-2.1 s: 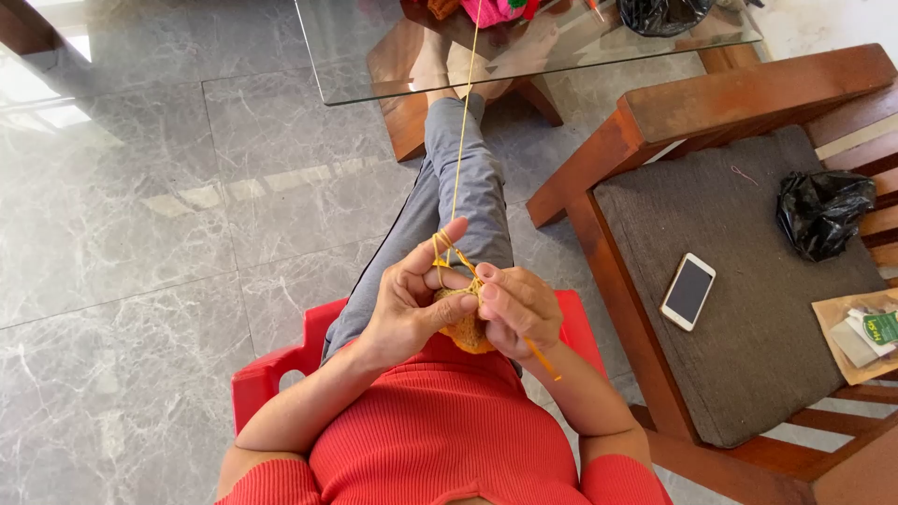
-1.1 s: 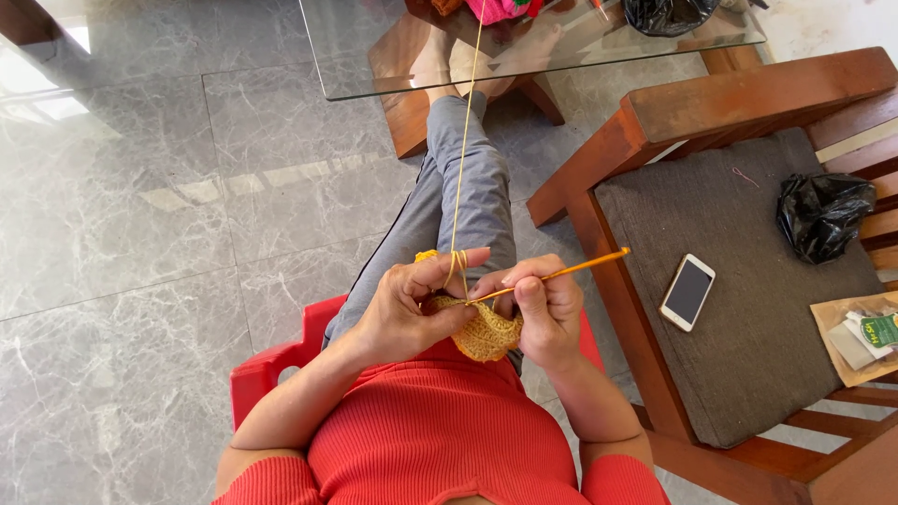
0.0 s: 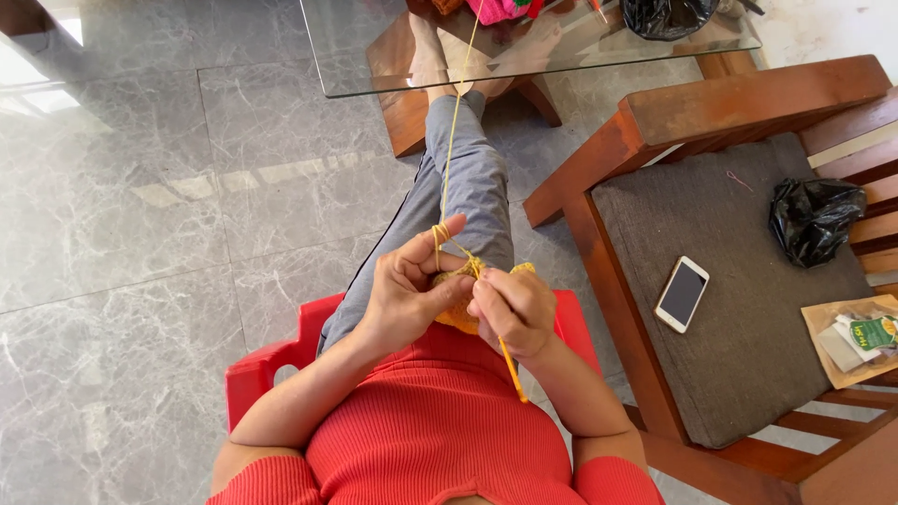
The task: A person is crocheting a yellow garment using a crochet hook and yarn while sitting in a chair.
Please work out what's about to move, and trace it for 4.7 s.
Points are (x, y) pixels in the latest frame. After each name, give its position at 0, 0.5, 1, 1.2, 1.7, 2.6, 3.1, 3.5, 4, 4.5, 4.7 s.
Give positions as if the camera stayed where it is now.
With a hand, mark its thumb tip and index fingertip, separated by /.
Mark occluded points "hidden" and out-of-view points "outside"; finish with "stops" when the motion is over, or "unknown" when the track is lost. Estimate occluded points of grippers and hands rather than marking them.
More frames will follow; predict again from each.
orange crochet hook: (500, 334) (515, 325) (552, 297) (538, 305) (533, 292) (514, 305) (520, 296) (555, 309) (535, 302) (498, 295) (509, 297)
yellow crochet piece: (463, 309) (465, 320) (476, 326) stops
left hand: (471, 284)/(462, 217) (474, 294)/(476, 231) (472, 302)/(465, 261) (475, 302)/(460, 261) (487, 318)/(446, 194) (481, 306)/(436, 198) (477, 310)/(439, 203) (469, 307)/(454, 211) (472, 300)/(464, 217) (468, 287)/(432, 206) (467, 297)/(446, 213)
right hand: (476, 303)/(473, 291) (485, 317)/(484, 295) (528, 295)/(508, 290) (510, 300)/(496, 288) (510, 291)/(496, 282) (486, 295)/(483, 281) (504, 294)/(485, 283) (531, 301)/(517, 294) (516, 297)/(500, 291) (481, 299)/(475, 287) (504, 304)/(489, 294)

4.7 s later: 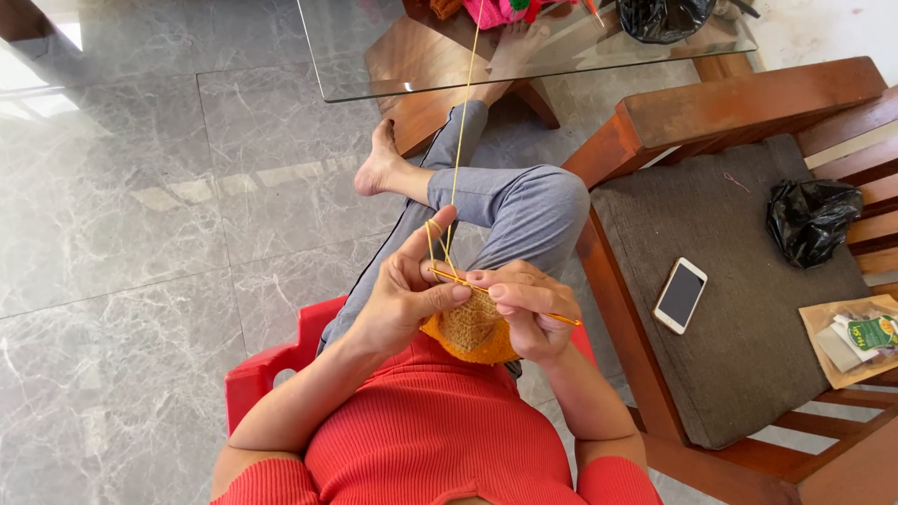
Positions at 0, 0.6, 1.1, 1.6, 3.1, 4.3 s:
orange crochet hook: (507, 297) (475, 280) (530, 312) (549, 307) (540, 277) (486, 315)
yellow crochet piece: (470, 327) (458, 320) (465, 319) (456, 345) (470, 325) (449, 331)
left hand: (465, 298)/(444, 214) (466, 286)/(433, 204) (459, 291)/(438, 205) (450, 318)/(470, 246) (472, 309)/(468, 225) (463, 310)/(454, 223)
right hand: (502, 305)/(487, 295) (464, 306)/(459, 286) (527, 324)/(510, 298) (573, 312)/(539, 305) (565, 273)/(541, 274) (480, 329)/(477, 307)

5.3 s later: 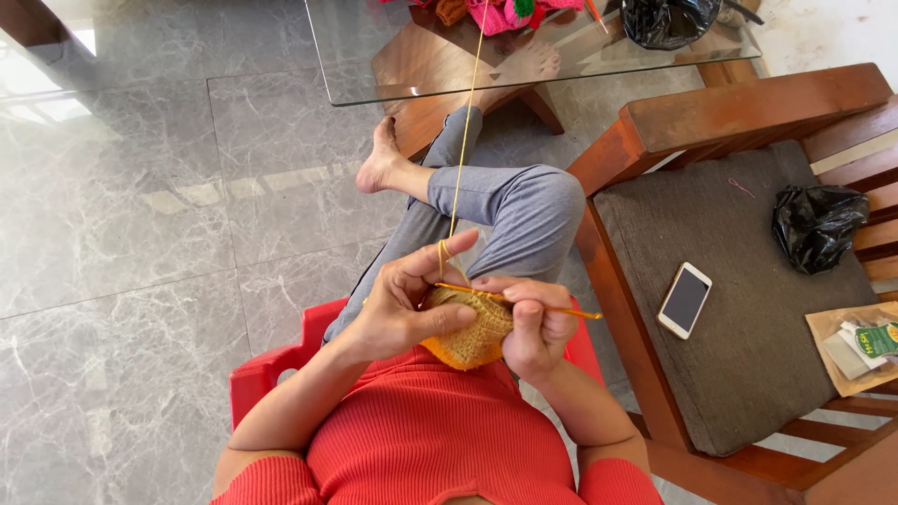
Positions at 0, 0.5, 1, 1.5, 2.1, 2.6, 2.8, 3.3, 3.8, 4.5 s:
orange crochet hook: (519, 300) (523, 311) (499, 301) (542, 316) (529, 308) (487, 293) (510, 310) (546, 321) (508, 289) (526, 314)
left hand: (471, 323)/(473, 239) (479, 306)/(443, 210) (470, 310)/(437, 207) (460, 289)/(449, 215) (470, 300)/(451, 212) (470, 297)/(437, 205) (463, 291)/(429, 197) (450, 322)/(466, 235) (466, 310)/(452, 219) (476, 311)/(457, 208)
right hand: (533, 306)/(510, 297) (527, 318)/(515, 302) (498, 315)/(485, 297) (548, 324)/(531, 311) (537, 321)/(520, 304) (482, 310)/(479, 294) (503, 329)/(495, 304) (552, 331)/(526, 315) (520, 287)/(498, 288) (526, 346)/(517, 318)

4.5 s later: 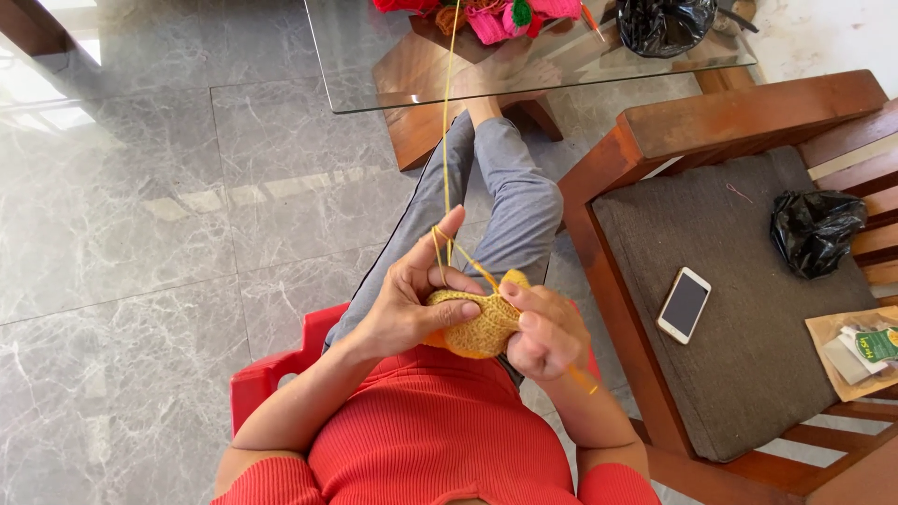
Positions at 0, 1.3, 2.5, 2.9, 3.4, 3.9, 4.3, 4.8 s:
orange crochet hook: (525, 316) (517, 334) (499, 313) (478, 300) (540, 322) (520, 308) (484, 298) (542, 314)
yellow crochet piece: (474, 323) (463, 308) (455, 332) (447, 323) (459, 327) (461, 329) (453, 327) (449, 328)
left hand: (476, 313)/(457, 211) (459, 282)/(441, 213) (469, 303)/(446, 214) (463, 297)/(425, 201) (457, 295)/(448, 216) (466, 308)/(457, 220) (472, 307)/(444, 214) (451, 306)/(448, 225)
right hand: (525, 347)/(517, 320) (492, 338)/(500, 319) (488, 324)/(483, 306) (471, 316)/(467, 300) (540, 325)/(531, 314) (528, 315)/(512, 303) (476, 319)/(477, 304) (544, 324)/(528, 305)

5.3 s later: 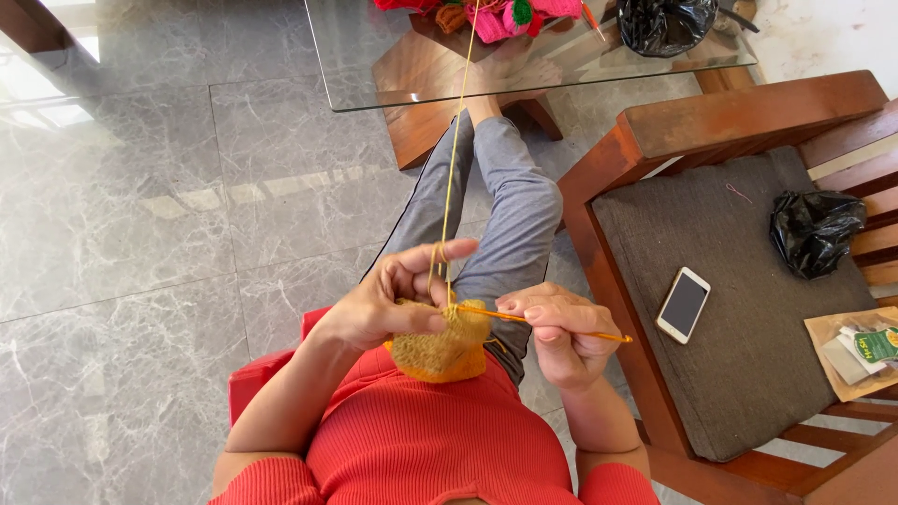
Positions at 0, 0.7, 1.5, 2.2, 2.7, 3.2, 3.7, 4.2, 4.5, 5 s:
orange crochet hook: (544, 323) (544, 332) (539, 291) (523, 285) (534, 294) (512, 288) (500, 300) (538, 284) (543, 291) (542, 295)
yellow crochet piece: (441, 345) (437, 344) (444, 333) (445, 318) (441, 334) (449, 320) (459, 311) (464, 329) stops
left hand: (444, 330)/(471, 245) (439, 326)/(467, 237) (448, 313)/(457, 236) (456, 301)/(451, 229) (442, 316)/(462, 241) (459, 308)/(449, 223) (466, 287)/(445, 203) (466, 308)/(456, 216) (462, 304)/(458, 221) (456, 300)/(454, 221)
right hand: (548, 331)/(528, 318) (555, 343)/(534, 329) (554, 290)/(537, 289) (534, 285)/(519, 284) (551, 297)/(532, 293) (525, 292)/(508, 287) (486, 302)/(485, 291) (567, 281)/(543, 280) (567, 291)/(546, 287) (558, 295)/(541, 292)

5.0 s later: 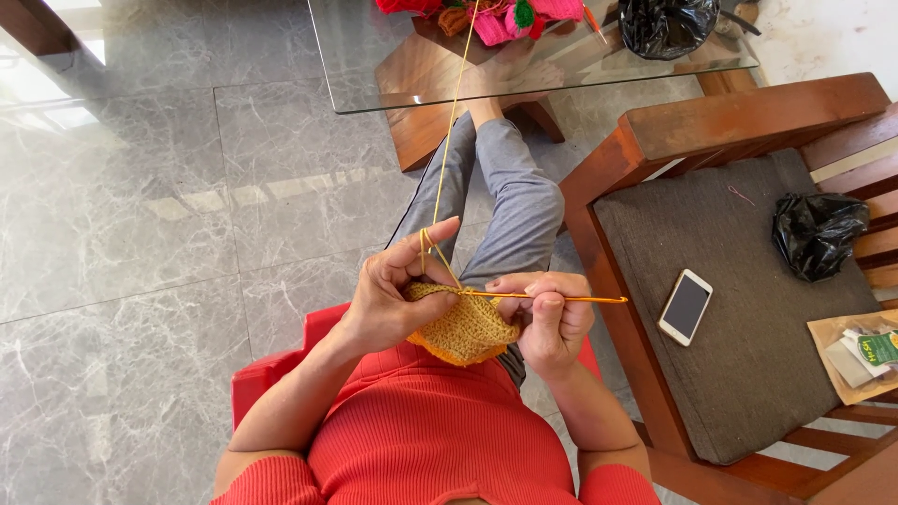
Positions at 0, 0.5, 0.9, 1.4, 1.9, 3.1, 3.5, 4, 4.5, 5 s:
orange crochet hook: (543, 296) (542, 305) (534, 315) (488, 326) (518, 336) (481, 304) (525, 326) (542, 304) (510, 310) (479, 299)
yellow crochet piece: (463, 327) (463, 327) (462, 324) (450, 310) (452, 324) (450, 323) (454, 320) (457, 328) (459, 326) (453, 332)
left hand: (457, 301)/(456, 222) (455, 298)/(460, 230) (450, 293)/(459, 230) (453, 279)/(442, 214) (459, 297)/(452, 219) (472, 300)/(449, 213) (456, 291)/(447, 218) (456, 293)/(458, 232) (471, 306)/(451, 211) (471, 307)/(443, 211)
right hand: (559, 296)/(541, 293) (551, 303)/(536, 300) (525, 311)/(517, 305) (472, 320)/(471, 305) (507, 353)/(509, 329) (474, 316)/(466, 302) (518, 335)/(514, 312) (556, 307)/(536, 302) (501, 314)/(495, 299) (475, 319)/(468, 303)

